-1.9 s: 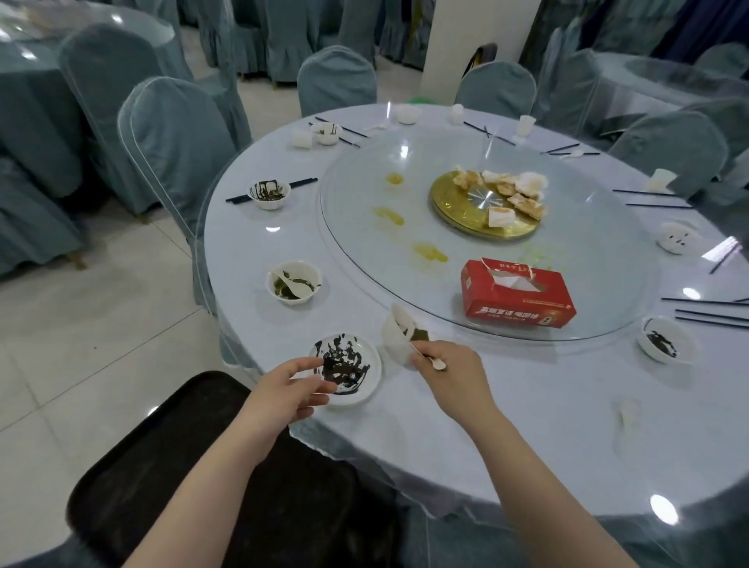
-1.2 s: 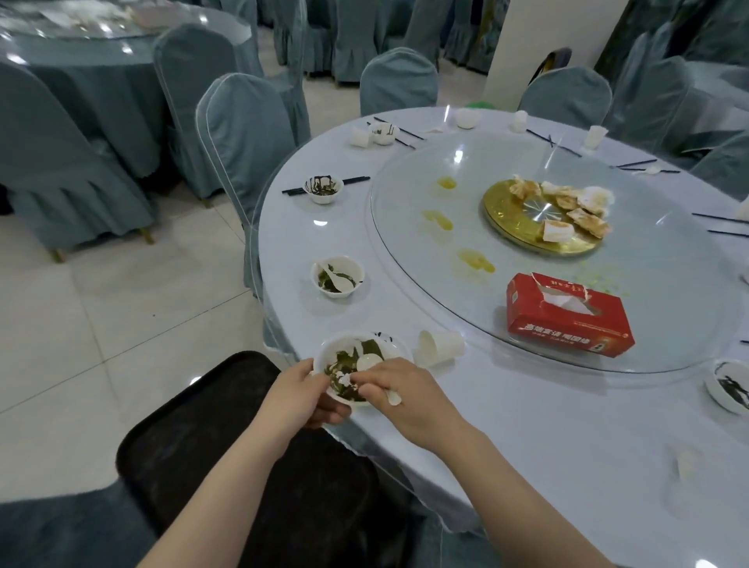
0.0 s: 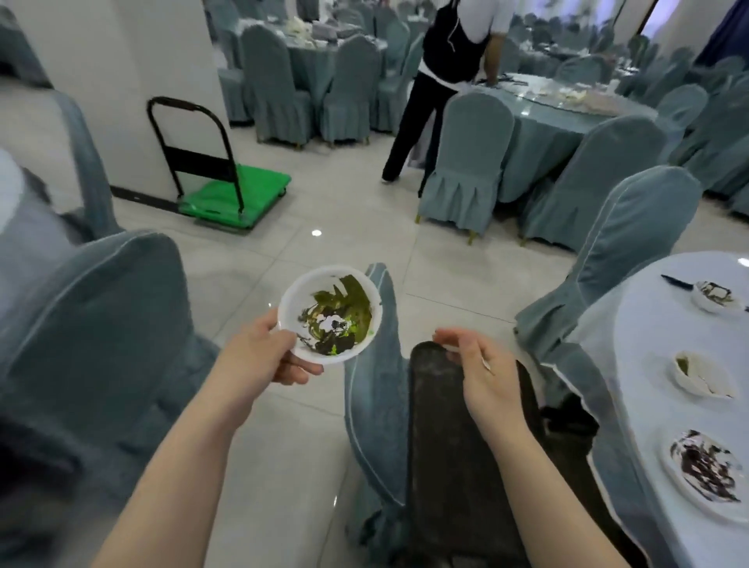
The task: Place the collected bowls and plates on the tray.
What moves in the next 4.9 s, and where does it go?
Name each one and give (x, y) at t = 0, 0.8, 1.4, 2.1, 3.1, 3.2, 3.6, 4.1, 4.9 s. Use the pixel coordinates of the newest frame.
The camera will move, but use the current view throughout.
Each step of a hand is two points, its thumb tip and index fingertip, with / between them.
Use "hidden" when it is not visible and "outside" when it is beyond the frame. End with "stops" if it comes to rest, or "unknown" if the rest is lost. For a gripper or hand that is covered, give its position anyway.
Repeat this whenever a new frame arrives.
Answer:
white bowl with green leftovers (top of stack): (330, 314) (206, 250) (322, 174) (440, 143) (632, 198) (651, 210) (713, 243) (738, 278) (728, 326)
white soup spoons: (483, 363) (296, 249) (380, 193) (477, 199) hidden hidden hidden hidden (677, 373)
left hand: (287, 345)/(313, 327) (173, 269)/(194, 256) (299, 180)/(314, 177) (423, 140)/(437, 139) (620, 192)/(630, 193) (637, 202)/(645, 205) (697, 233)/(707, 237) (721, 264)/(728, 273) (726, 318)/(740, 325)
right hand: (461, 330)/(436, 332) (299, 238)/(291, 237) (399, 174)/(384, 180) (502, 187)/(495, 180) (627, 287)/(635, 295) (647, 304)/(657, 315) (698, 344)/(667, 352) (683, 350)/(673, 348) (656, 361)/(672, 377)

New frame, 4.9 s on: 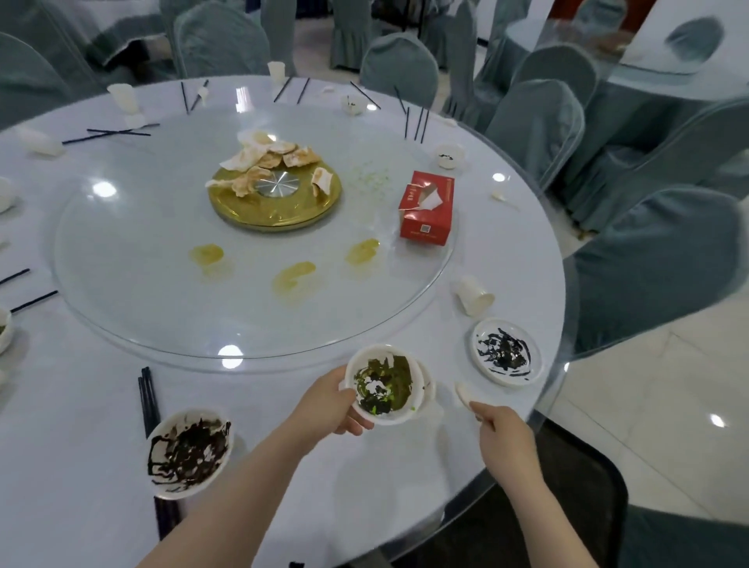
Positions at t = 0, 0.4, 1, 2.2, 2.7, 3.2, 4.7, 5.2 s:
white bowl with green leftovers (top of stack): (384, 384) (403, 384) (308, 391) (194, 476) (177, 509) outside hidden outside
white soup spoons: (466, 398) (499, 421) (419, 404) (309, 426) (279, 461) outside outside outside
left hand: (349, 394)/(369, 375) (380, 395)/(385, 384) (279, 418)/(283, 403) (162, 527)/(167, 496) outside/(133, 545) outside unknown
right hand: (488, 422)/(472, 400) (517, 443)/(502, 423) (439, 419)/(423, 408) (333, 434)/(315, 432) (308, 463)/(291, 464) outside outside outside

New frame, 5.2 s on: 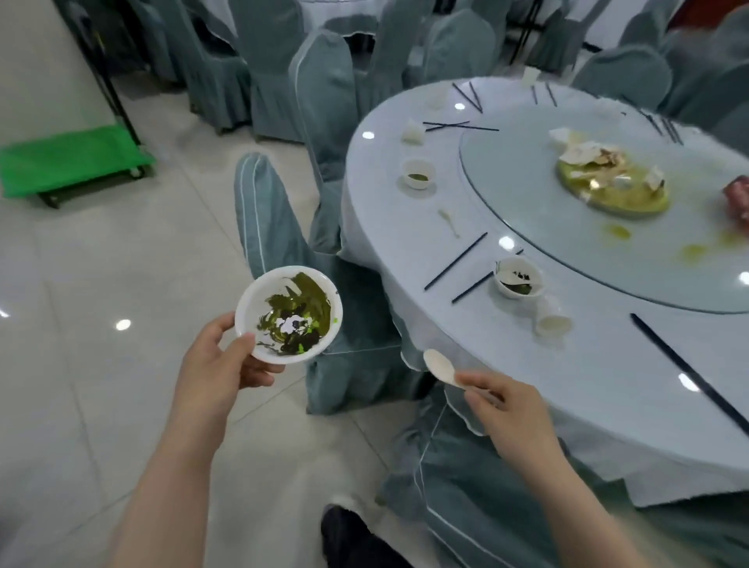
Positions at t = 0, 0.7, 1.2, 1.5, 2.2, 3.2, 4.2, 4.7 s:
white bowl with green leftovers (top of stack): (289, 314) (357, 198) (411, 212) (436, 215) (497, 241) (480, 227) (378, 184) (395, 170)
white soup spoons: (448, 371) (457, 256) (500, 270) (515, 270) (552, 271) (548, 258) (446, 212) (458, 212)
left hand: (247, 336)/(251, 314) (330, 192)/(336, 183) (388, 201)/(394, 196) (414, 204)/(419, 200) (473, 229)/(483, 224) (461, 223)/(467, 220) (362, 183)/(362, 177) (380, 169)/(380, 166)
right hand: (465, 390)/(452, 377) (466, 269)/(462, 255) (508, 280)/(506, 273) (538, 275)/(528, 269) (561, 280)/(559, 274) (554, 267)/(550, 257) (448, 218)/(453, 216) (470, 220)/(463, 219)

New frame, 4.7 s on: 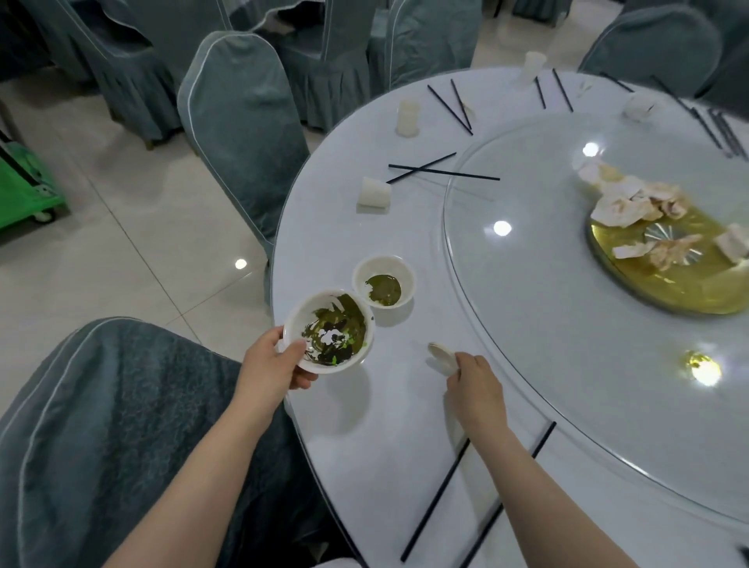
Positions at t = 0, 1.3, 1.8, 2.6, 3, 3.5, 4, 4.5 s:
white bowl with green leftovers (top of stack): (329, 331) (396, 297) (398, 293) (405, 281) (367, 299) outside outside outside
white soup spoons: (444, 356) (505, 372) (516, 386) (537, 376) (496, 377) (141, 465) outside outside
left hand: (301, 337)/(303, 327) (372, 305)/(383, 307) (368, 297)/(377, 307) (381, 293)/(387, 289) (339, 303)/(340, 291) outside outside outside
right hand: (464, 376)/(453, 366) (520, 388)/(509, 386) (530, 407)/(518, 405) (550, 396)/(536, 382) (513, 399)/(493, 391) (149, 496)/(126, 466) outside outside

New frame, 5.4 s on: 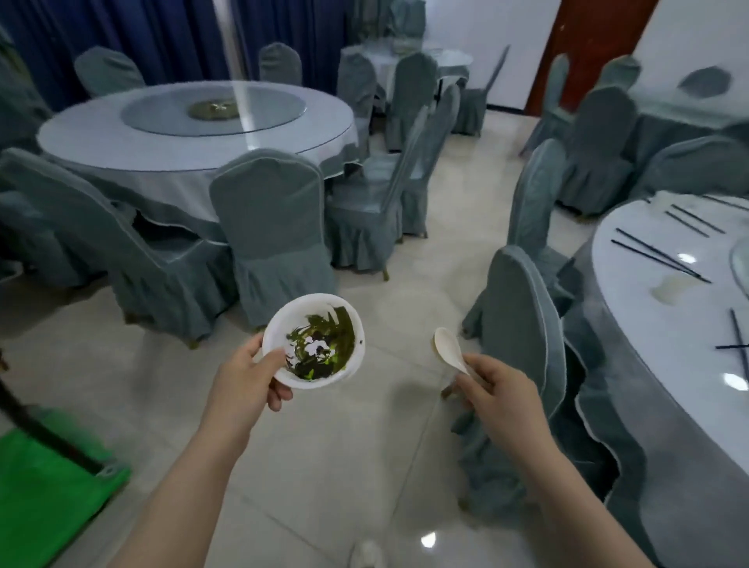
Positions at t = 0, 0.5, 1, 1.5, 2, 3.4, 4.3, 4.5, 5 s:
white bowl with green leftovers (top of stack): (314, 341) (393, 169) (461, 128) (512, 103) (544, 85) (736, 124) outside outside outside
white soup spoons: (452, 353) (468, 194) (516, 161) (555, 124) (581, 110) (707, 164) (746, 215) (745, 212) (718, 207)
left hand: (279, 350)/(291, 338) (372, 170)/(379, 166) (445, 127)/(452, 126) (498, 102)/(505, 101) (532, 85)/(538, 83) (735, 121)/(743, 120) outside outside outside
right hand: (457, 377)/(450, 358) (472, 208)/(467, 197) (512, 172)/(514, 160) (551, 133)/(552, 121) (577, 120)/(575, 110) (696, 165)/(694, 165) (731, 213)/(739, 212) (737, 210)/(738, 211) (718, 207)/(727, 211)

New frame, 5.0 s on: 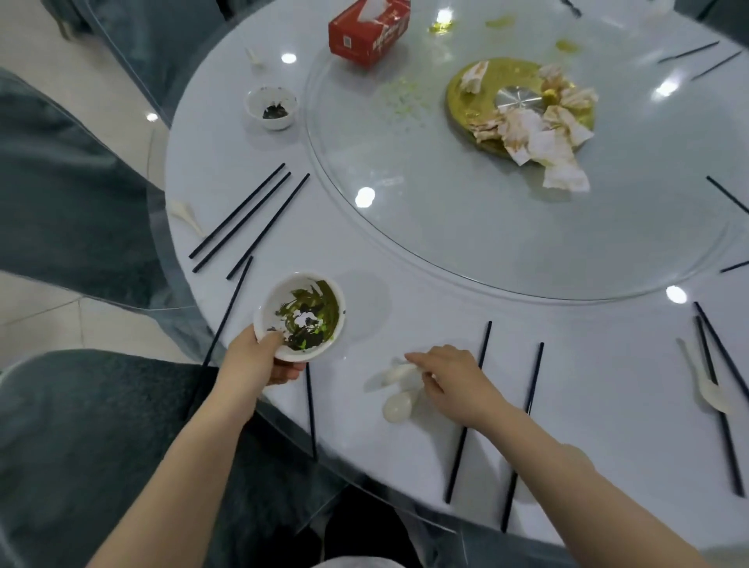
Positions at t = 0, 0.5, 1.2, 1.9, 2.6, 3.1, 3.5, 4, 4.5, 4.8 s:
white bowl with green leftovers (top of stack): (300, 316) (235, 337) outside outside outside outside (57, 17) (97, 10) (23, 26) outside
white soup spoons: (400, 372) (399, 402) (101, 424) (48, 298) (178, 206) (204, 163) (234, 126) (283, 106) (122, 21) outside
white bowl with black leftovers: (272, 108) (272, 108) (272, 108) (272, 108) (272, 108) (272, 108) (272, 108) (272, 102) (111, 20) outside
left hand: (278, 334)/(286, 329) (213, 361)/(224, 352) outside outside outside outside (33, 20)/(45, 29) (74, 11)/(82, 14) (2, 29)/(6, 19) outside
right hand: (429, 370)/(405, 352) (434, 397)/(420, 390) (111, 448)/(127, 467) (53, 320)/(62, 326) (185, 214)/(195, 215) (209, 184)/(202, 186) (226, 142)/(222, 154) (269, 113)/(270, 130) (119, 49)/(110, 50) outside

